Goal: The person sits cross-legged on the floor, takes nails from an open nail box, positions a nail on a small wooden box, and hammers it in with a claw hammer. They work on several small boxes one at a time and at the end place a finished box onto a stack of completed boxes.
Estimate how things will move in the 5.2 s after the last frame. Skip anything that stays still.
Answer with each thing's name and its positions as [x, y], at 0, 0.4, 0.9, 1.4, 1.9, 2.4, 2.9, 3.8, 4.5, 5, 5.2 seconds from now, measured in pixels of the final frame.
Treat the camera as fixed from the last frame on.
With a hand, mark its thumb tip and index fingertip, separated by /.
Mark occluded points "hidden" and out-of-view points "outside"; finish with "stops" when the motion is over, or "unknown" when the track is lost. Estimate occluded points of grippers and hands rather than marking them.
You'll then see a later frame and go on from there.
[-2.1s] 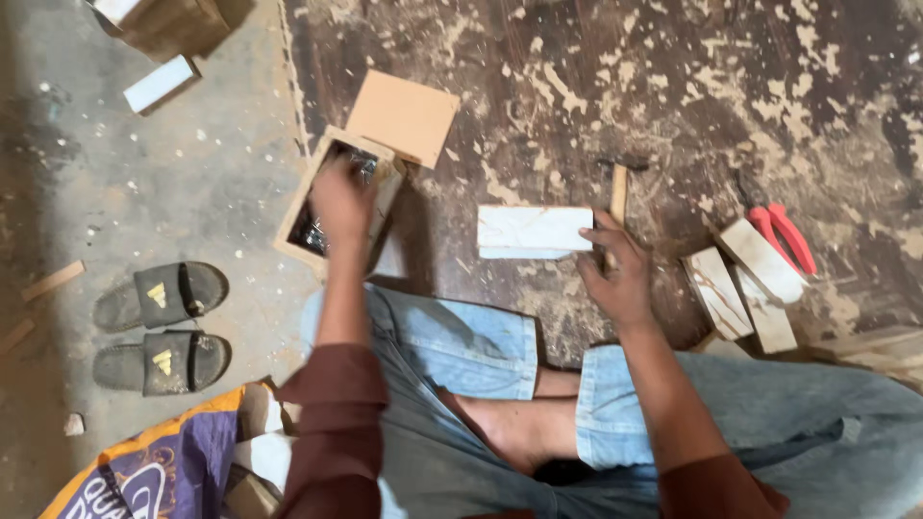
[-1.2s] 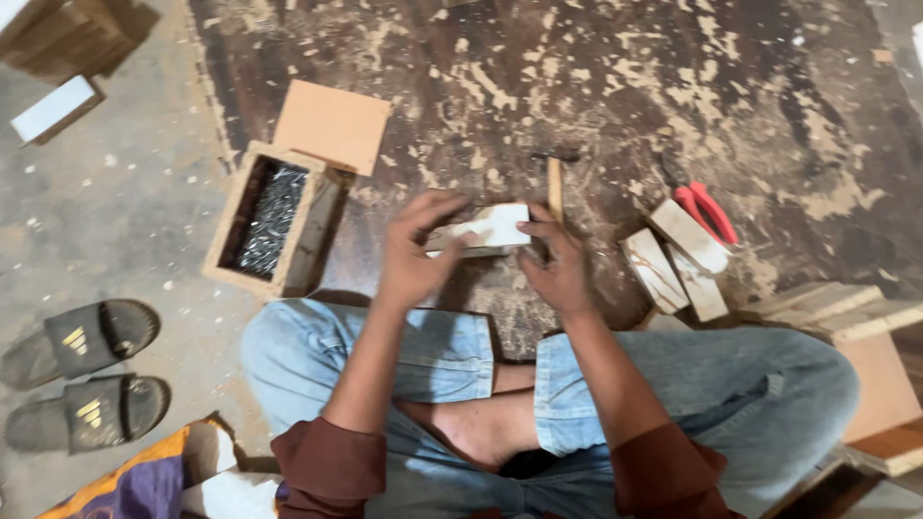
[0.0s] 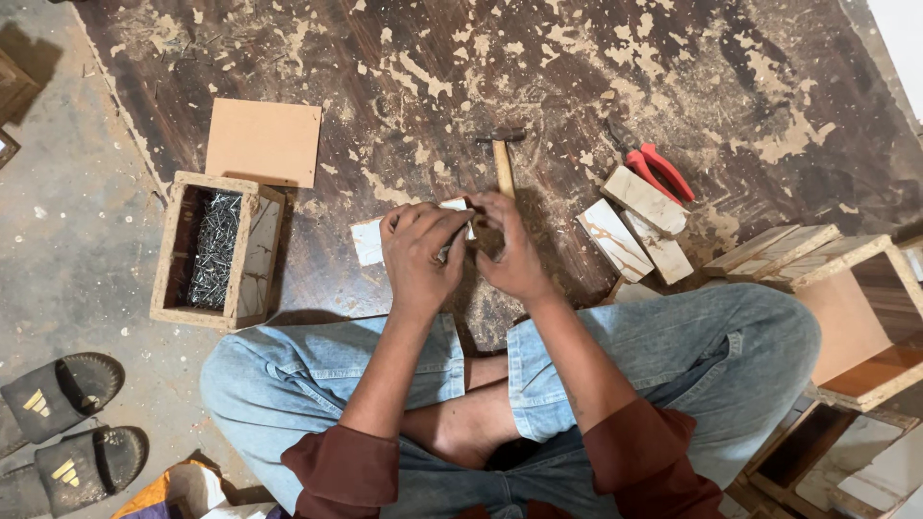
wooden-handled hammer: [505, 176] [508, 181] [518, 263] [539, 259] [511, 166] [510, 186] stops
small wooden box with white marbled sides and tan base: [411, 232] [410, 230] [410, 228] [411, 225] [406, 223] [392, 239] [388, 245] [385, 246] [386, 242] [380, 244] [388, 244]
left hand: [463, 232]/[469, 213] [459, 228]/[456, 190] [452, 227]/[445, 184] [452, 225]/[438, 180] [449, 225]/[444, 185] [450, 234]/[447, 185] [454, 252]/[439, 192] [457, 250]/[440, 193] [457, 248]/[437, 190] [453, 251]/[435, 195] [451, 252]/[432, 197]
right hand: [470, 246]/[477, 198] [502, 223]/[520, 194] [527, 341]/[536, 282] [536, 334]/[552, 275] [513, 222]/[524, 164] [442, 239]/[449, 197] [444, 243]/[442, 203] [442, 241]/[441, 201] [439, 246]/[446, 200] [436, 247]/[441, 202] [459, 267]/[460, 214]

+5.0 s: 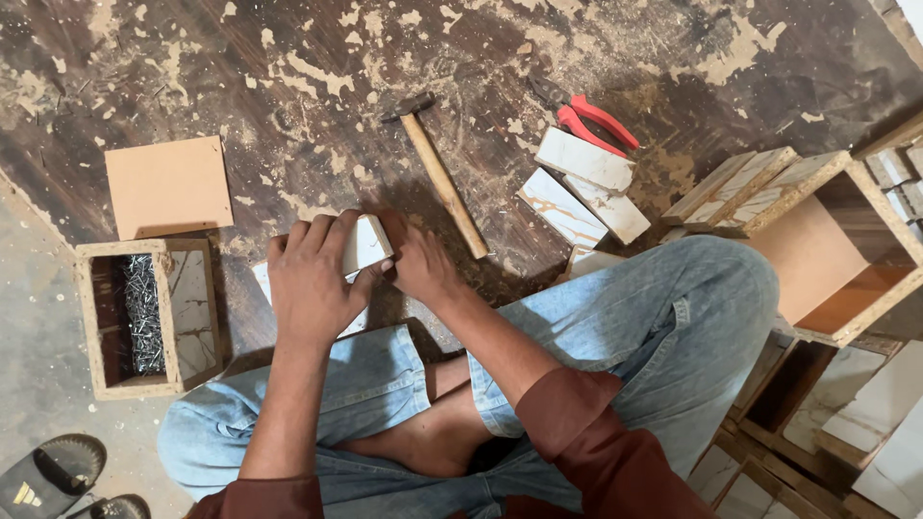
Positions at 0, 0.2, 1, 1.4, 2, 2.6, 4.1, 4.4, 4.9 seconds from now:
wooden-handled hammer: [440, 179] [440, 179] [425, 279] [486, 308] [450, 255] [446, 163] [491, 161] [474, 221] [412, 266]
small wooden box with white marbled sides and tan base: [327, 264] [331, 265] [359, 238] [361, 235] [359, 234] [350, 236] [411, 208] stops
small steel nail: hidden hidden hidden hidden hidden hidden [285, 267] [329, 239] hidden
left hand: [387, 267]/[352, 212] [385, 268]/[350, 215] [379, 260]/[347, 207] [378, 261]/[351, 209] [375, 262]/[350, 209] [376, 264]/[344, 207] [284, 275]/[275, 264] [326, 259]/[318, 241] [328, 261]/[307, 239]
right hand: [381, 258]/[373, 211] [416, 269]/[402, 214] [480, 366]/[474, 300] [480, 362]/[469, 300] [485, 328]/[486, 265] [461, 235]/[450, 167] [496, 184]/[492, 186] [490, 292]/[486, 261] [461, 339]/[454, 272]

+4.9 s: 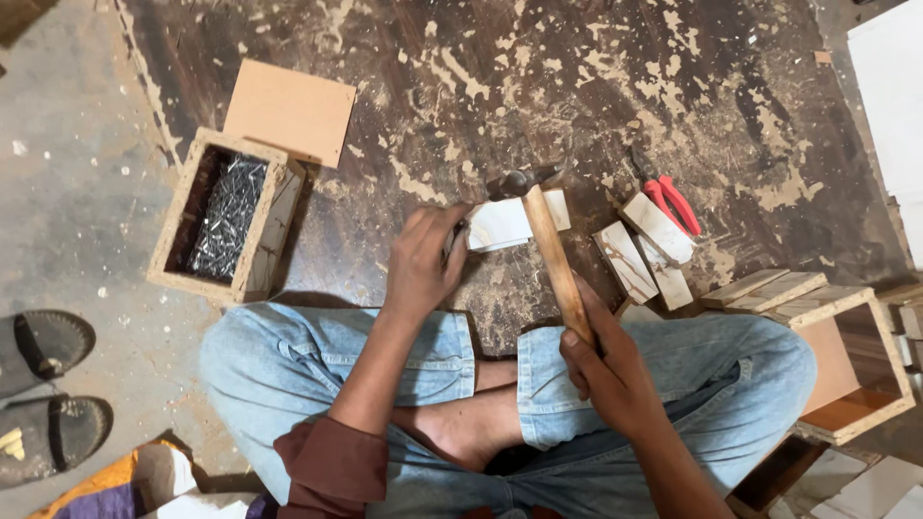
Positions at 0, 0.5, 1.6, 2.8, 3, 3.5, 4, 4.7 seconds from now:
wooden-handled hammer: [554, 259] [516, 278] [530, 190] [471, 184] [467, 188] [470, 187] [543, 223] [597, 289]
left hand: [464, 233]/[462, 207] [464, 239]/[452, 197] [462, 238]/[436, 189] [492, 243]/[460, 194] [489, 255]/[449, 193] [477, 260]/[466, 200] stops
right hand: [567, 337]/[571, 279] [551, 353]/[557, 292] [524, 263]/[551, 233] [487, 257]/[493, 208] [488, 255]/[493, 212] [491, 258]/[499, 216] [549, 302]/[561, 251] [565, 355]/[576, 322]

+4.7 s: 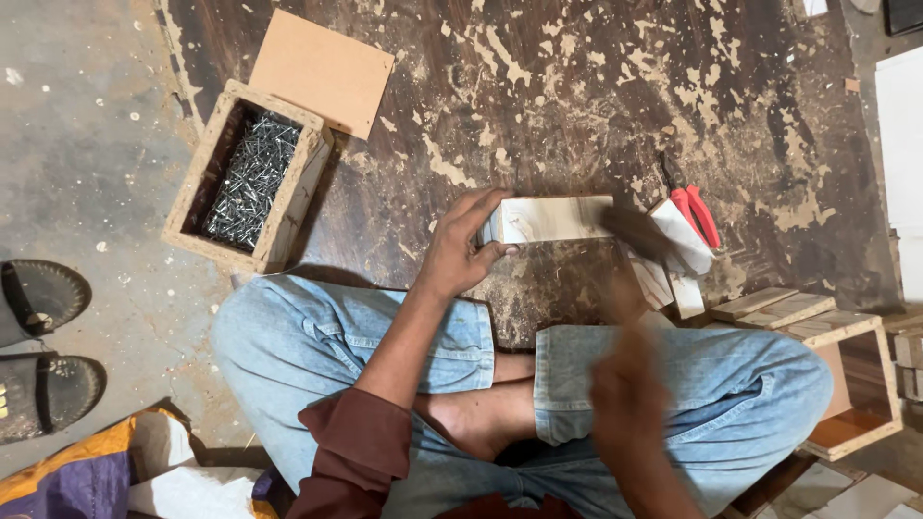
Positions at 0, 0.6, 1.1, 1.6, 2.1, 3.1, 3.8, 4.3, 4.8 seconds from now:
wooden-handled hammer: [632, 296] [654, 312] [639, 252] [623, 228] [609, 231] [595, 236] [587, 243] [582, 242] [546, 242]
small wooden box with white marbled sides and tan base: [551, 219] [552, 218] [549, 201] [476, 152] stops
small steel nail: hidden hidden hidden hidden hidden [458, 163] [506, 181] [515, 196] hidden
left hand: [514, 250]/[506, 191] [511, 249]/[507, 191] [490, 232]/[490, 181] [490, 211]/[497, 184] [247, 191]/[236, 183] [450, 171]/[448, 170] [499, 185]/[510, 172] [509, 195]/[518, 188] [510, 196]/[516, 166]
right hand: [592, 358]/[606, 326] [600, 351]/[618, 304] [630, 321]/[653, 274] [612, 282]/[630, 241] [596, 284]/[617, 241] [583, 291]/[606, 246] [575, 297]/[599, 250] [574, 296]/[594, 252] [550, 295]/[564, 252]

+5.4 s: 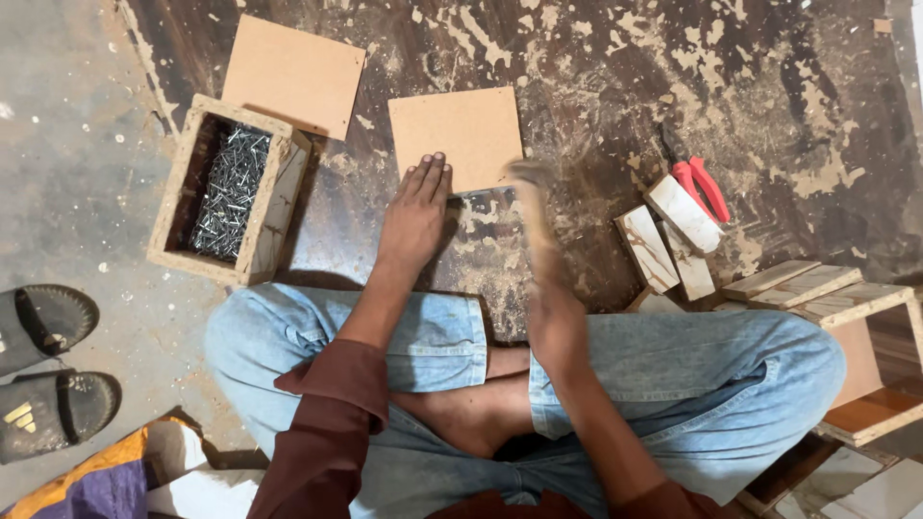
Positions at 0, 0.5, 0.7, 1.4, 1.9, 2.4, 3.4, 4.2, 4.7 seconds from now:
wooden-handled hammer: [538, 231] [554, 211] [541, 221] [523, 225] [517, 231] [476, 236] [475, 221] [568, 196] [568, 196]
small wooden box with white marbled sides and tan base: [456, 141] [460, 143] [458, 142] [460, 144] [460, 144] [460, 144] [466, 141] [461, 148] [513, 139]
left hand: [445, 208]/[445, 166] [442, 213]/[444, 167] [448, 214]/[448, 180] [413, 202]/[424, 174] [435, 190]/[441, 183] [437, 196]/[430, 162] [420, 199]/[419, 170] [413, 185]/[406, 168] [414, 198]/[412, 158]
right hand: [539, 286]/[558, 244] [548, 265]/[569, 222] [540, 276]/[559, 234] [523, 272]/[541, 231] [517, 278]/[534, 233] [493, 288]/[497, 244] [497, 283]/[501, 239] [514, 182]/[521, 159] [553, 171]/[587, 128]

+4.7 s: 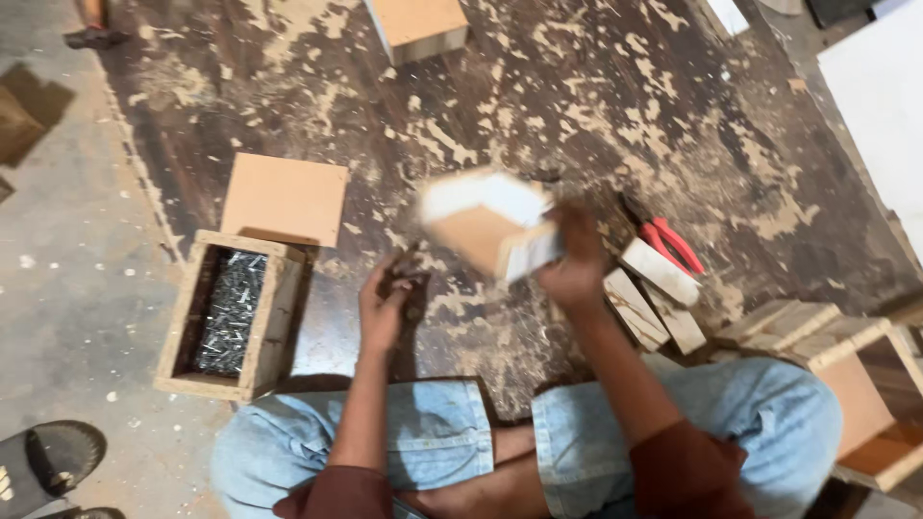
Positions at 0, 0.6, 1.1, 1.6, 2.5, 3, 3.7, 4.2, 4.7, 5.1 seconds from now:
small wooden box with white marbled sides and tan base: [487, 225] [539, 72] stops
white laminated wood block: [660, 272] [660, 272] [660, 272] [644, 257] [620, 262] [624, 258] [630, 253] [468, 306] [433, 236] [452, 234]
white laminated wood block: hidden outside outside hidden hidden hidden outside [22, 190] [73, 186] [267, 239]
left hand: [403, 288]/[398, 253] [394, 262]/[387, 249] [366, 272]/[360, 256] [391, 272]/[386, 263] [128, 247]/[94, 228] [8, 148]/outside [62, 178]/[55, 160] [193, 226]/[177, 210] [103, 209]/[53, 186] [218, 270]/[250, 255]
right hand: [525, 254]/[548, 214] [537, 197]/[553, 167] [553, 269]/[557, 251] [617, 269]/[632, 224] [612, 278]/[618, 242] unknown

